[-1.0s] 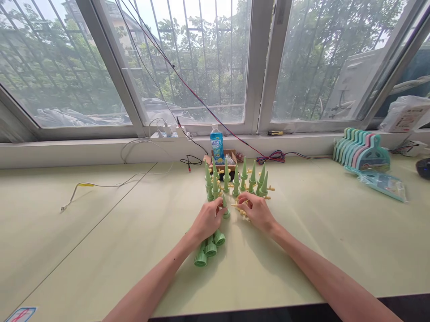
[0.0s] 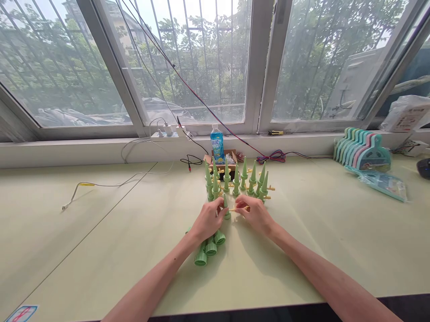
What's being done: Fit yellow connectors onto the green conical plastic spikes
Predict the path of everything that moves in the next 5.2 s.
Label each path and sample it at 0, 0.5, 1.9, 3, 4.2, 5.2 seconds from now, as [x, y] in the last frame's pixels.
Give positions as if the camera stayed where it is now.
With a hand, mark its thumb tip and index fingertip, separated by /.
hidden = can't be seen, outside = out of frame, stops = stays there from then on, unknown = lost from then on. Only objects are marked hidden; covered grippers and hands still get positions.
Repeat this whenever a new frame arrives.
left hand: [227, 208]/[225, 212] [227, 208]/[225, 213] [229, 209]/[231, 209] [231, 208]/[230, 201] [228, 208]/[230, 209] [230, 212]/[236, 206]

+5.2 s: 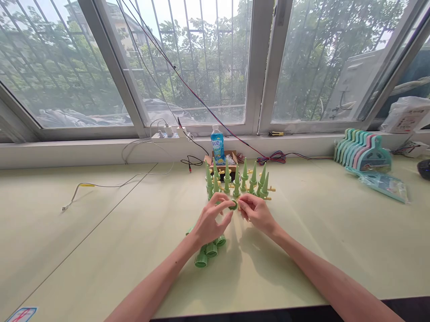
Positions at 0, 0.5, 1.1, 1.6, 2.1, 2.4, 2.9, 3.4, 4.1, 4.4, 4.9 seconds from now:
left hand: [231, 213]/[237, 207] [229, 204]/[224, 219] [233, 212]/[231, 213] [230, 209]/[233, 206] [227, 203]/[227, 204] [230, 204]/[228, 213] [231, 207]/[231, 205] [230, 208]/[233, 201] [227, 200]/[226, 217] [229, 203]/[224, 217] [232, 208]/[232, 208]
right hand: [239, 201]/[239, 207] [238, 205]/[237, 209] [238, 205]/[239, 210] [237, 204]/[236, 209] [240, 201]/[240, 207] [238, 203]/[238, 209] [240, 203]/[243, 214] [239, 201]/[245, 214] [238, 204]/[240, 213] [238, 204]/[241, 214] [239, 204]/[244, 214]

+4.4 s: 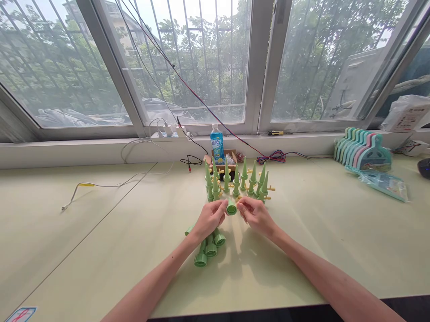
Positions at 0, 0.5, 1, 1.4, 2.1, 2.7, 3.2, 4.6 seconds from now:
left hand: [229, 202]/[223, 216] [232, 207]/[232, 207] [232, 211]/[233, 205] [224, 201]/[227, 211] [234, 210]/[230, 211] [233, 209]/[232, 203] [224, 200]/[229, 208] [229, 203]/[222, 219]

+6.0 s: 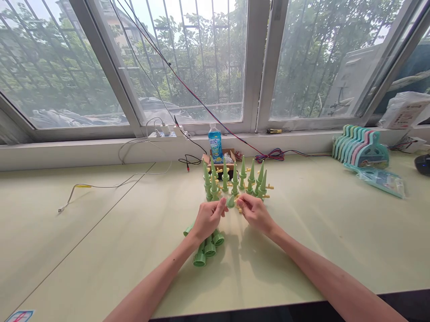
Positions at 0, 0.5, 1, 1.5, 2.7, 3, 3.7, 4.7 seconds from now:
green conical plastic spike: [231, 202] [231, 204] [234, 211] [232, 203] [232, 207] [232, 204] [233, 205] [232, 212]
left hand: [226, 200]/[227, 215] [230, 202]/[226, 217] [233, 209]/[230, 205] [231, 208]/[232, 203] [230, 204]/[229, 215] [233, 209]/[232, 208] [233, 212]/[234, 206] [232, 205]/[229, 203]

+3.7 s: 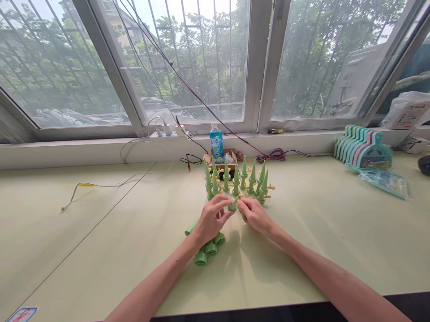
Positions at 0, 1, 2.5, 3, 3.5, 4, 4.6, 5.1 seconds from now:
green conical plastic spike: [234, 205] [233, 212] [232, 213] [233, 214] [232, 215] [231, 215] [230, 219] [230, 219]
yellow plastic connector: [239, 203] [237, 205] hidden hidden hidden [234, 206] [234, 212] [234, 212]
left hand: [234, 211]/[235, 206] [233, 205]/[230, 203] [233, 207]/[235, 199] [235, 209]/[238, 201] [235, 211]/[235, 202] [232, 208]/[229, 203] [231, 207]/[228, 204] [228, 204]/[228, 209]
right hand: [237, 201]/[244, 213] [237, 203]/[242, 214] [235, 203]/[240, 217] [231, 209]/[244, 220] [233, 207]/[246, 218] [245, 194]/[248, 202] [238, 206]/[238, 205] [240, 209]/[237, 208]

